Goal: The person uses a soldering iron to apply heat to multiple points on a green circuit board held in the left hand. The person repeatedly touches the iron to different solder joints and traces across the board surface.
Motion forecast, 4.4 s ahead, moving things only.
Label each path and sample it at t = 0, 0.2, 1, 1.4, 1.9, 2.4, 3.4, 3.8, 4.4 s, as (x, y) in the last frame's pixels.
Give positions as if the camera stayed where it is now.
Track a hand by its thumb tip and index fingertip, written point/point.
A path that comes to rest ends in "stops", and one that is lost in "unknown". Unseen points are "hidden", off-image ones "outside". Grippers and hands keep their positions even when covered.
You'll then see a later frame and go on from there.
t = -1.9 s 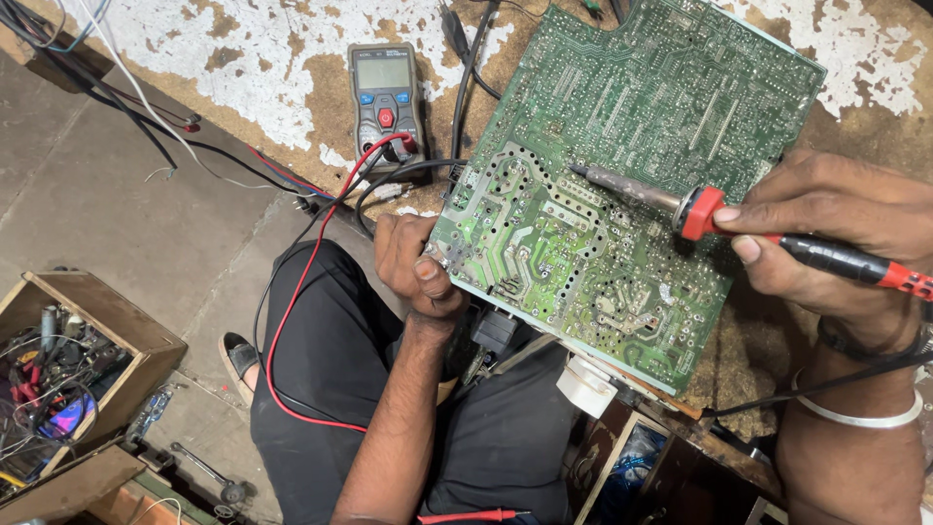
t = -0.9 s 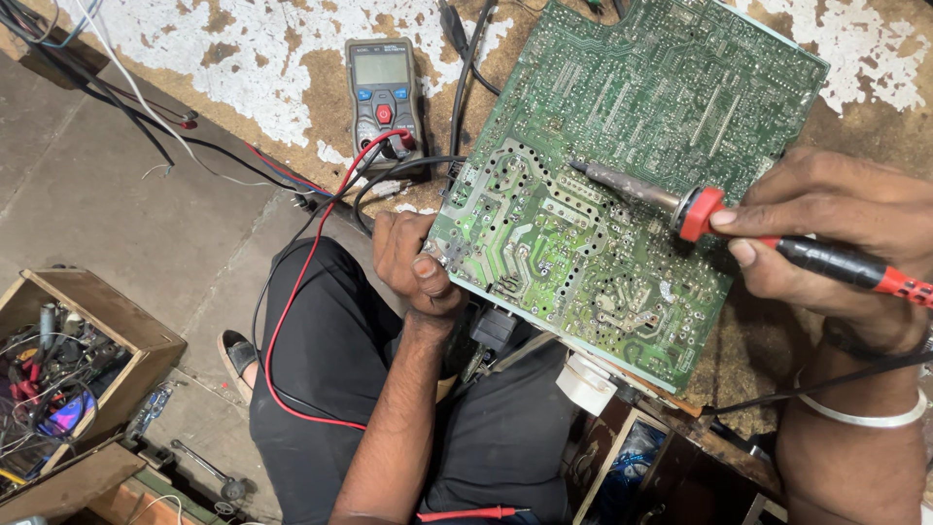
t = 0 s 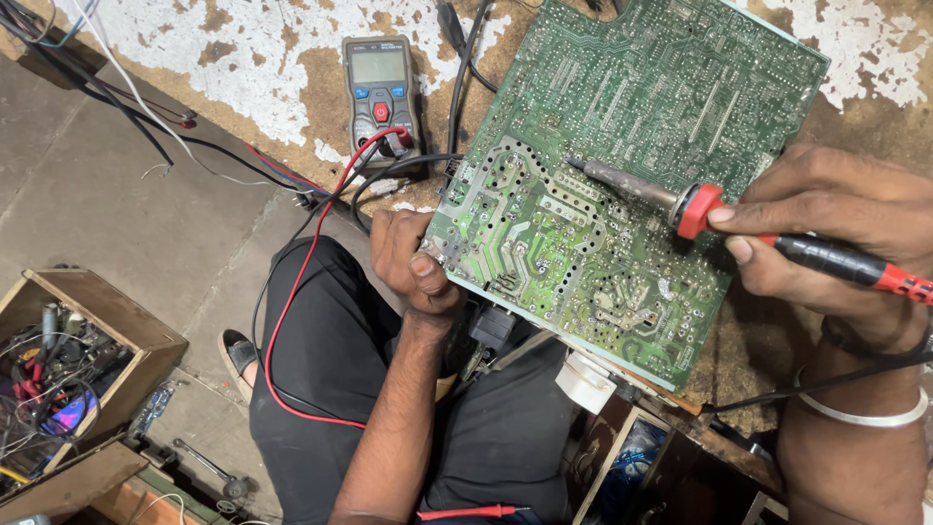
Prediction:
red and black soldering iron: (741, 225) (745, 221) (750, 213) (751, 211) (746, 211) (750, 211) (737, 206) (737, 213) (750, 204)
right hand: (723, 232)/(724, 204) (735, 234)/(735, 202) (739, 223)/(739, 198) (744, 216)/(743, 196) (737, 216)/(739, 194) (746, 219)/(743, 194) (725, 218)/(724, 185) (729, 234)/(725, 200) (740, 217)/(743, 188)

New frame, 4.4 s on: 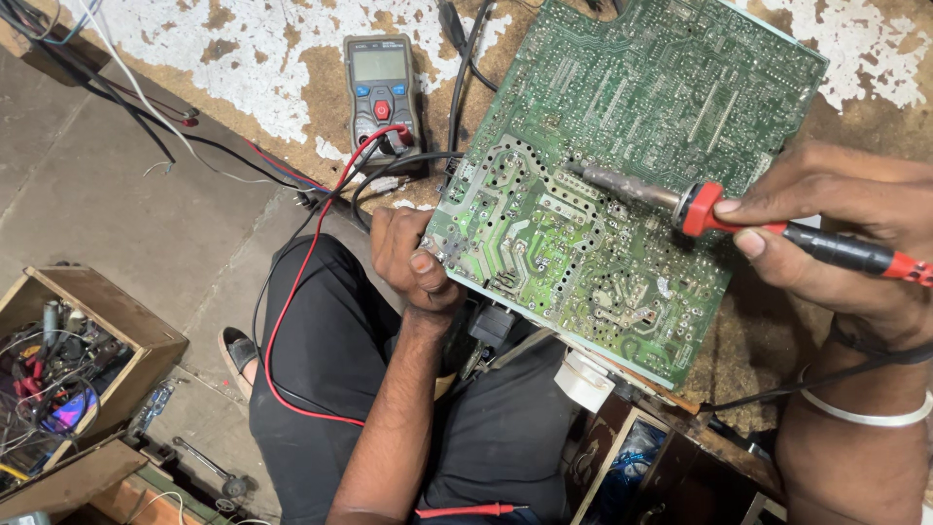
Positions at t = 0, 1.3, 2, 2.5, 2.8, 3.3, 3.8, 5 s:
right hand: (733, 235)/(736, 205) (747, 218)/(748, 194) (750, 221)/(749, 197) (740, 236)/(737, 205) (735, 225)/(737, 203) (740, 219)/(739, 199) (743, 215)/(743, 198) (740, 209)/(740, 193)

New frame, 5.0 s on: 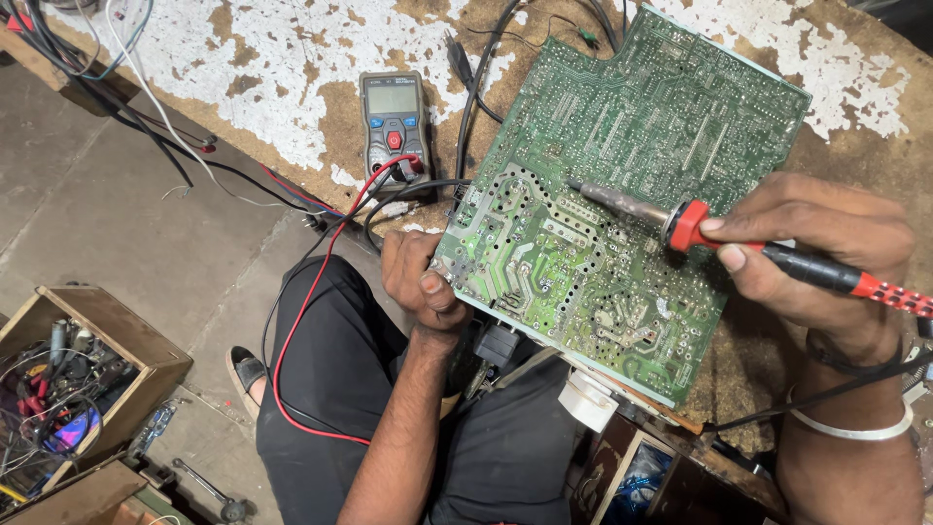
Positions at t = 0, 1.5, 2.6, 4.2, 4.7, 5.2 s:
red and black soldering iron: (730, 242) (736, 243) (700, 245) (701, 245) (693, 238) (698, 236)
green circuit board: (622, 209) (625, 209) (581, 207) hidden hidden hidden
left hand: (430, 277)/(451, 240) (433, 277)/(453, 240) (403, 275)/(423, 242) unknown
right hand: (721, 241)/(721, 225) (725, 246)/(725, 227) (700, 258)/(690, 238) (691, 247)/(674, 236) (684, 238)/(668, 231) (690, 236)/(666, 225)

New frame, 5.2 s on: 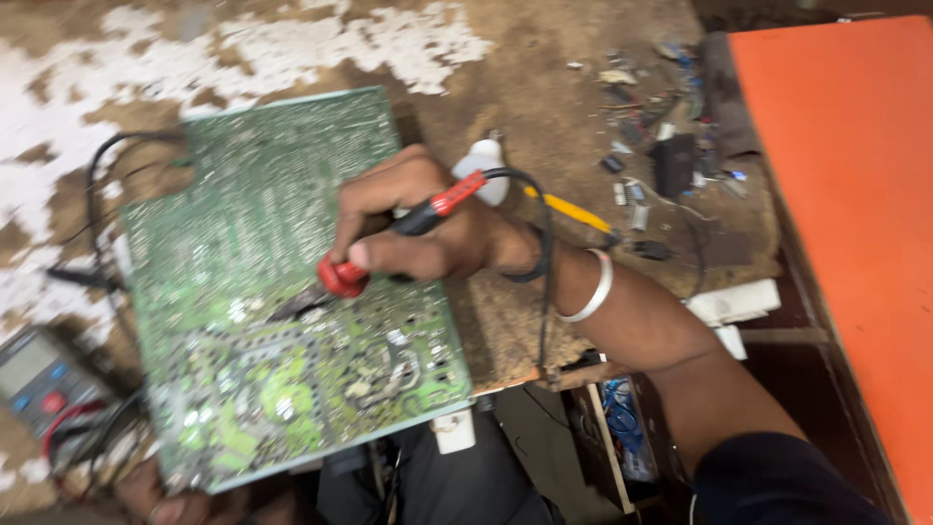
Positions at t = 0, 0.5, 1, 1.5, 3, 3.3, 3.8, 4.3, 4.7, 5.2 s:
red and black soldering iron: (373, 254) (405, 230) (429, 213) (467, 185) (474, 217) (480, 214) (485, 209) (459, 218) (436, 244) (434, 245)
right hand: (354, 268)/(350, 261) (391, 222)/(389, 215) (422, 201)/(421, 198) (474, 171)/(472, 174) (478, 207)/(469, 204) (483, 201)/(475, 200) (489, 193)/(478, 196) (459, 211)/(455, 214) (431, 241)/(425, 239) (427, 232)/(421, 230)

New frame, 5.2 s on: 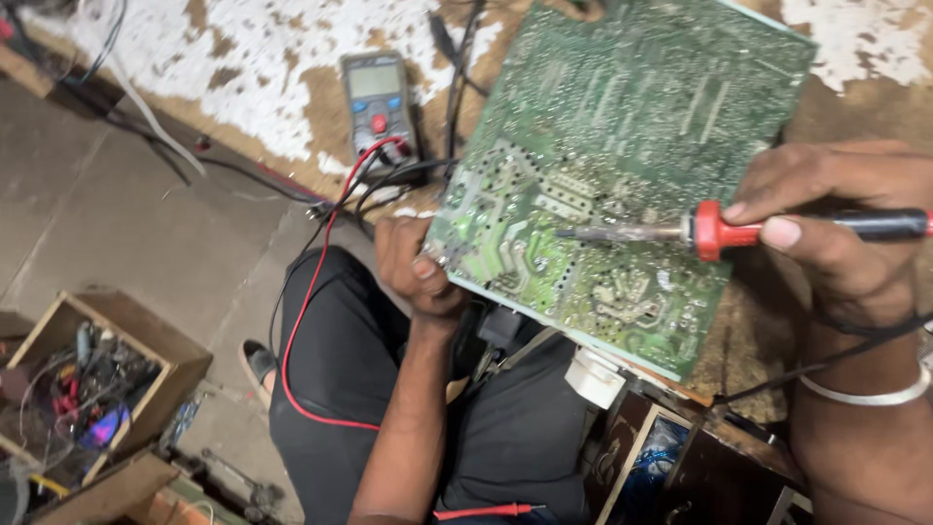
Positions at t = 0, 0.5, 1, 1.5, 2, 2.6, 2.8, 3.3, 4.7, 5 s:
right hand: (773, 215)/(748, 208) (771, 233)/(749, 220) (773, 253)/(748, 233) (783, 258)/(758, 240) (780, 248)/(761, 230) (770, 236)/(752, 217) (763, 250)/(745, 228) (763, 263)/(739, 247) (765, 227)/(756, 210) (767, 231)/(757, 214)

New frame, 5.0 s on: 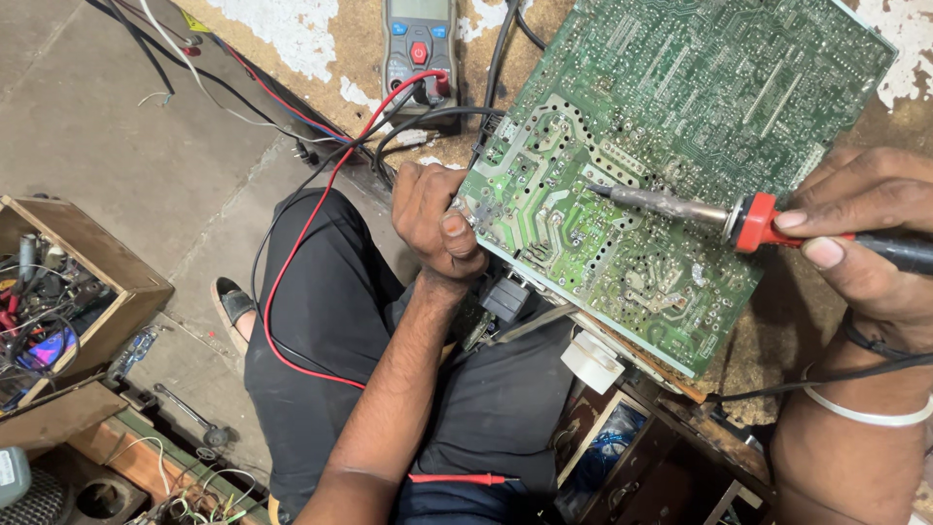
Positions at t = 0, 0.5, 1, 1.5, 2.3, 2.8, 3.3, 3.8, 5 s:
red and black soldering iron: (802, 233) (795, 234) (779, 242) (801, 226) (787, 233) (787, 234) (787, 236) (777, 232) (736, 257)
right hand: (807, 245)/(798, 226) (801, 246)/(790, 219) (777, 268)/(767, 237) (795, 233)/(789, 212) (770, 258)/(776, 227) (769, 255)/(772, 224) (771, 253)/(772, 221) (758, 249)/(758, 220) (738, 288)/(717, 257)

